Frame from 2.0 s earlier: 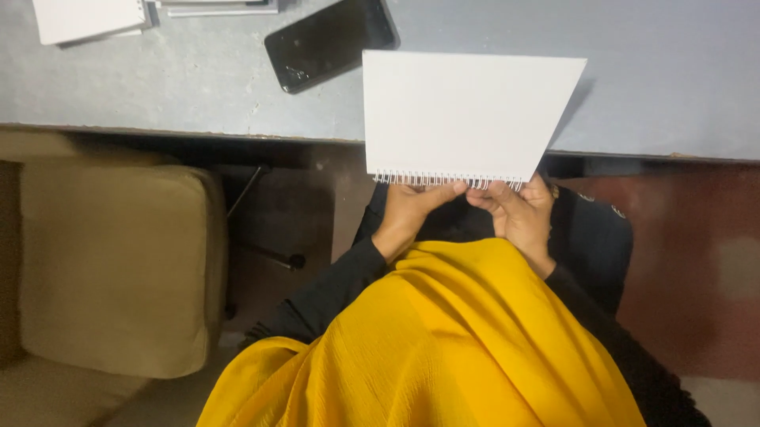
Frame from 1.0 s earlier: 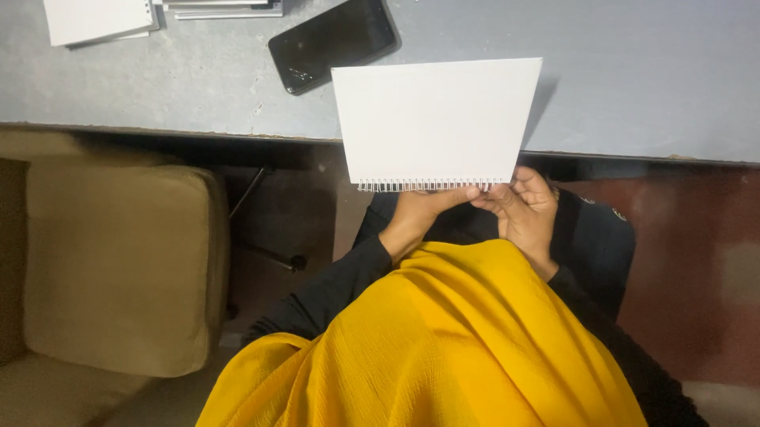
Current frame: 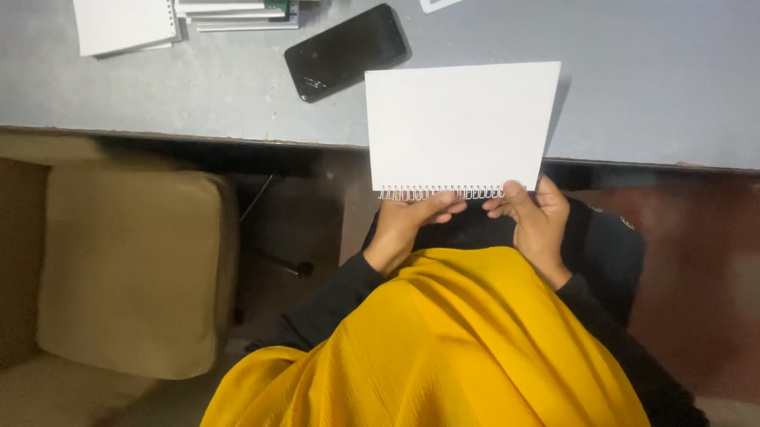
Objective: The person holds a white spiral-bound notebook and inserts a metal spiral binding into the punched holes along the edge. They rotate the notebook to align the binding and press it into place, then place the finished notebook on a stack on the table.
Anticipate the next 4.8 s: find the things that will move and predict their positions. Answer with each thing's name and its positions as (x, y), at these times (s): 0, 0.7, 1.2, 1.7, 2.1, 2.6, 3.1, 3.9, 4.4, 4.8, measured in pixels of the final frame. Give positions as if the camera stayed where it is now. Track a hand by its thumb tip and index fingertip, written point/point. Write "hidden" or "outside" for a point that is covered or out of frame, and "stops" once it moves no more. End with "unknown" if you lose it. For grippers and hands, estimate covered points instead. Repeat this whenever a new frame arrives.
white spiral-bound notebook: (460, 130) (494, 128) (505, 135) (522, 135) (588, 214) (483, 279) (455, 266) (460, 264) (442, 248) (434, 251)
left hand: (458, 192)/(454, 193) (429, 186)/(426, 179) (438, 191)/(438, 184) (426, 195)/(419, 176) (470, 223)/(495, 191) (447, 259)/(442, 255) (423, 255)/(435, 222) (430, 257)/(440, 226) (413, 241)/(423, 214) (410, 241)/(420, 214)
right hand: (509, 183)/(509, 178) (492, 192)/(500, 171) (490, 207)/(500, 182) (522, 201)/(526, 183) (615, 245)/(571, 243) (506, 249)/(503, 218) (473, 250)/(499, 232) (470, 259)/(465, 202) (447, 236)/(443, 204) (446, 229)/(444, 227)

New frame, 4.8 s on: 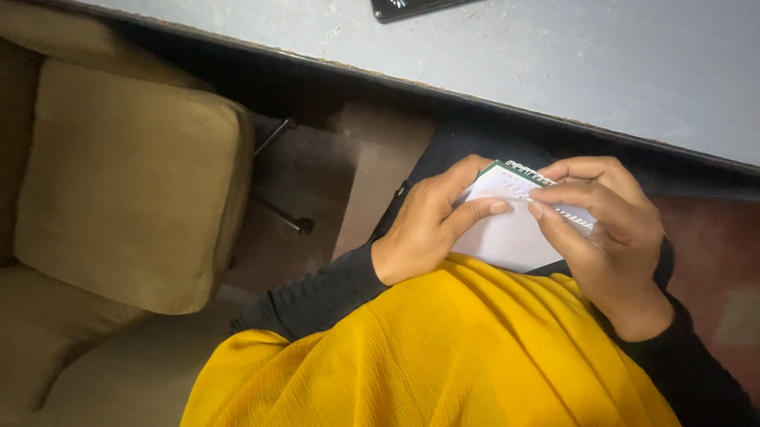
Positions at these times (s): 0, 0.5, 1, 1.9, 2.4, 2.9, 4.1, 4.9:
white spiral-bound notebook: (520, 221) (511, 219) (484, 208) (462, 214) (465, 211) stops
left hand: (500, 204)/(508, 176) (494, 200)/(500, 174) (456, 188)/(457, 168) (443, 201)/(449, 172) (419, 212)/(406, 198) (405, 227)/(396, 215) (430, 208)/(412, 195) (439, 205)/(414, 193)
right hand: (536, 198)/(538, 194) (523, 194)/(531, 184) (477, 210)/(480, 195) (468, 201)/(466, 170) (465, 193)/(469, 169) (465, 192)/(468, 168) (464, 190)/(470, 168) (464, 199)/(466, 179)

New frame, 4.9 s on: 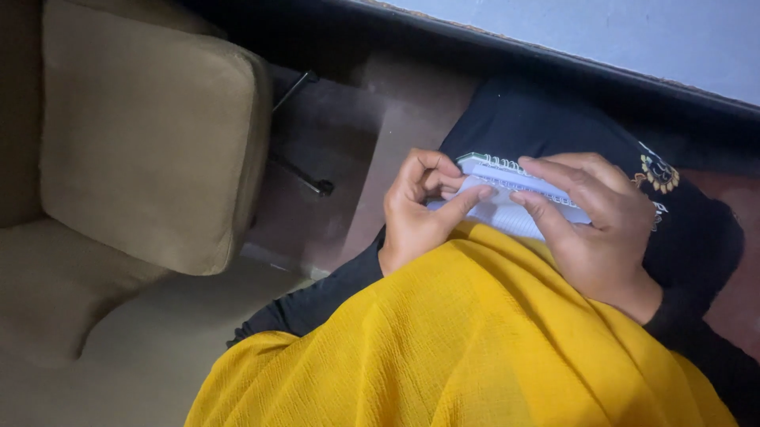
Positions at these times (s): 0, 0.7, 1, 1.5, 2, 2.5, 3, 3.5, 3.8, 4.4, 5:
white spiral-bound notebook: (522, 199) (527, 199) (531, 197) (531, 197) (521, 203) (507, 208) (516, 214) (520, 213) (515, 212) (509, 208) (500, 207)
left hand: (487, 194)/(457, 177) (492, 195)/(494, 187) (490, 194)/(484, 194) (478, 188)/(474, 190) (463, 191)/(474, 181) (469, 182)/(459, 167) (478, 186)/(485, 153) (477, 184)/(481, 181) (471, 181)/(473, 182) (471, 178)/(477, 182) (473, 183)/(483, 185)
right hand: (519, 187)/(524, 163) (515, 190)/(516, 167) (512, 190)/(513, 166) (509, 181)/(505, 159) (496, 181)/(493, 159) (496, 179)/(504, 163) (499, 185)/(510, 168) (503, 183)/(513, 171) (487, 178)/(500, 170) (506, 168)/(498, 156) (500, 173)/(512, 169)

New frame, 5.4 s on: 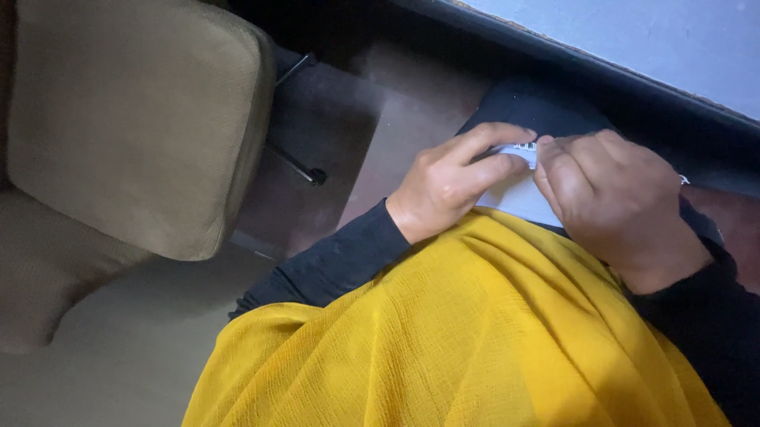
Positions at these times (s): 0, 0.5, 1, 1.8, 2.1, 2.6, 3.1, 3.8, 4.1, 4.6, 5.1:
white spiral-bound notebook: (530, 191) (546, 188) (554, 191) (549, 181) (548, 156) (521, 141) (519, 135) (518, 139) (419, 161) (615, 62) outside
left hand: (513, 170)/(521, 167) (516, 169)/(520, 167) (521, 166)/(531, 169) (532, 155)/(539, 157) (510, 131)/(513, 129) (467, 99)/(469, 95) (452, 95)/(457, 97) (464, 134)/(452, 108) (358, 158)/(338, 133) (482, 114)/(451, 89) (628, 129)/(623, 108)
right hand: (535, 145)/(547, 149) (549, 158)/(540, 145) (551, 166)/(546, 150) (560, 164)/(566, 164) (530, 210)/(534, 215) (502, 204)/(515, 183) (516, 197)/(510, 189) (504, 217)/(509, 204) (508, 226)/(501, 220) (643, 139)/(651, 100) outside

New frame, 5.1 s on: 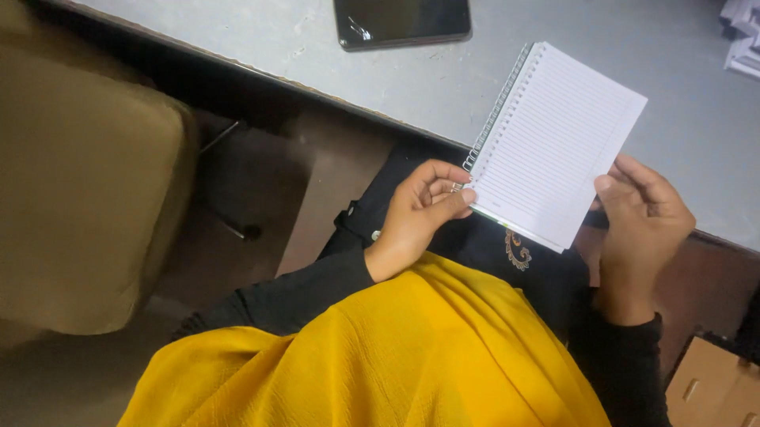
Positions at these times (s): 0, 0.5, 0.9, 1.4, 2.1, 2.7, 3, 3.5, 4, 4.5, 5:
white spiral-bound notebook: (556, 146) (572, 139) (588, 139) (601, 149) (606, 145) (576, 130) (577, 134) (578, 133) (579, 130) (580, 131) (574, 139)
left hand: (471, 197)/(468, 181) (478, 192)/(487, 176) (544, 219)/(552, 204) (578, 223)/(587, 215) (566, 220)/(570, 212) (471, 164)/(479, 153) (477, 169)/(487, 164) (479, 170)/(489, 161) (481, 172)/(485, 168) (482, 174)/(479, 176) (478, 171)/(483, 173)
right hand: (603, 179)/(618, 156) (611, 216)/(625, 200) (628, 212)/(641, 201) (628, 225)/(643, 200) (693, 226)/(646, 186) (552, 226)/(556, 221) (539, 215)/(538, 199) (529, 198)/(498, 199) (528, 201)/(500, 212) (520, 203)/(524, 195) (515, 204)/(504, 198)

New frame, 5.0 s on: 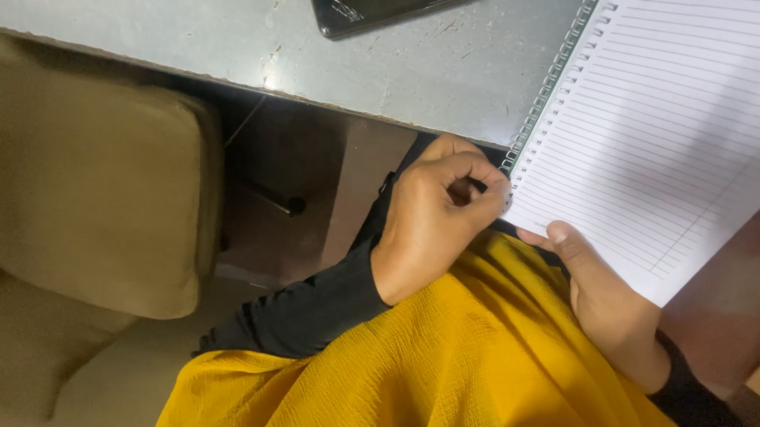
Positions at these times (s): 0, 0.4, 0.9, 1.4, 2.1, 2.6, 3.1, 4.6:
white spiral-bound notebook: (641, 140) (649, 143) (657, 137) (653, 138) (658, 141) (651, 137) (649, 139) (639, 124)
left hand: (500, 190)/(505, 194) (511, 195)/(505, 195) (511, 199)/(512, 202) (510, 188)/(517, 191) (514, 197)/(501, 206) (510, 195)/(510, 205) (512, 191)/(515, 198) (515, 186)/(517, 192)
right hand: (553, 225)/(539, 214) (552, 230)/(521, 228) (571, 233)/(578, 213) (568, 231)/(566, 245) (559, 237)/(545, 244) (561, 244)/(556, 258) (624, 235)/(676, 194) (621, 223)/(651, 251)

